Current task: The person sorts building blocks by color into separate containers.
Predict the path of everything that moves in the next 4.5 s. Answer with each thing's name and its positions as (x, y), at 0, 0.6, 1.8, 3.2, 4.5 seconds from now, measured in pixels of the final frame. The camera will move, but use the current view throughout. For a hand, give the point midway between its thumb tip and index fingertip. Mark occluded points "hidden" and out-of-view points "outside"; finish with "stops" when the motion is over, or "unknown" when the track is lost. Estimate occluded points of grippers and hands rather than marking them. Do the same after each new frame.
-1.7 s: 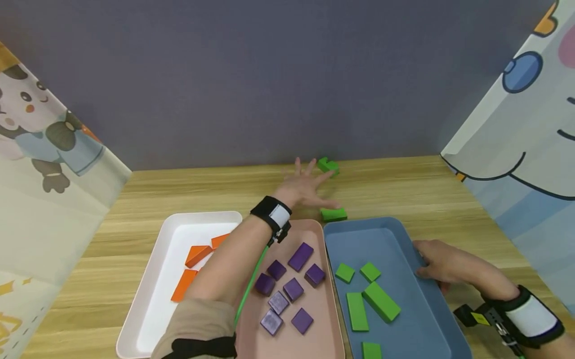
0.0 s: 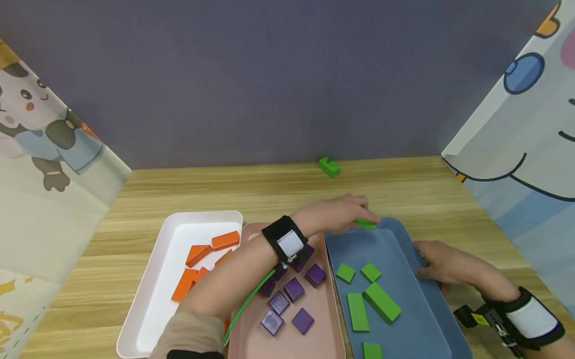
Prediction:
green rectangular block: (365, 223) (366, 250) (353, 253) (347, 249) (347, 249)
left hand: (372, 229) (373, 255) (359, 256) (351, 171) (328, 185)

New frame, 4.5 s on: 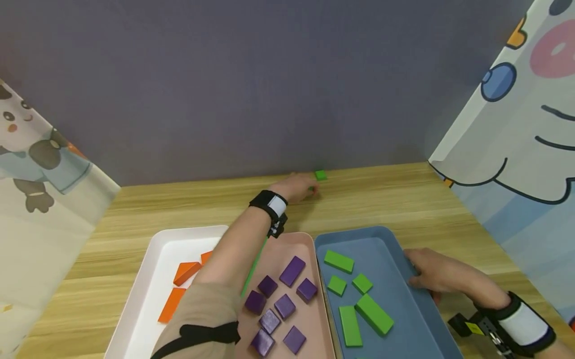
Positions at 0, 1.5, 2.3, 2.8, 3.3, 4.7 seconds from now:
green arch block: hidden (399, 289) (387, 302) (384, 303) (378, 295) (378, 295)
left hand: (318, 194) (410, 299) (395, 318) (393, 318) (390, 263) (335, 191)

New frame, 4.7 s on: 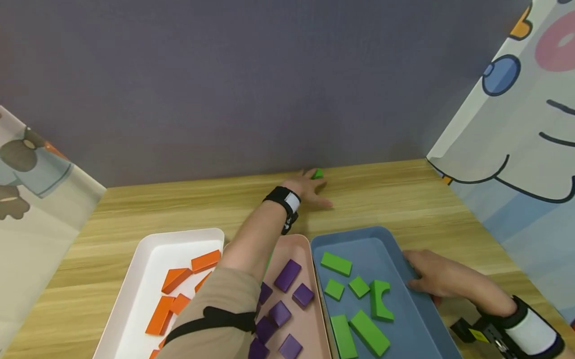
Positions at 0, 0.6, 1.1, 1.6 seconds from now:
left hand: (332, 190) (315, 195) (316, 194) (332, 213)

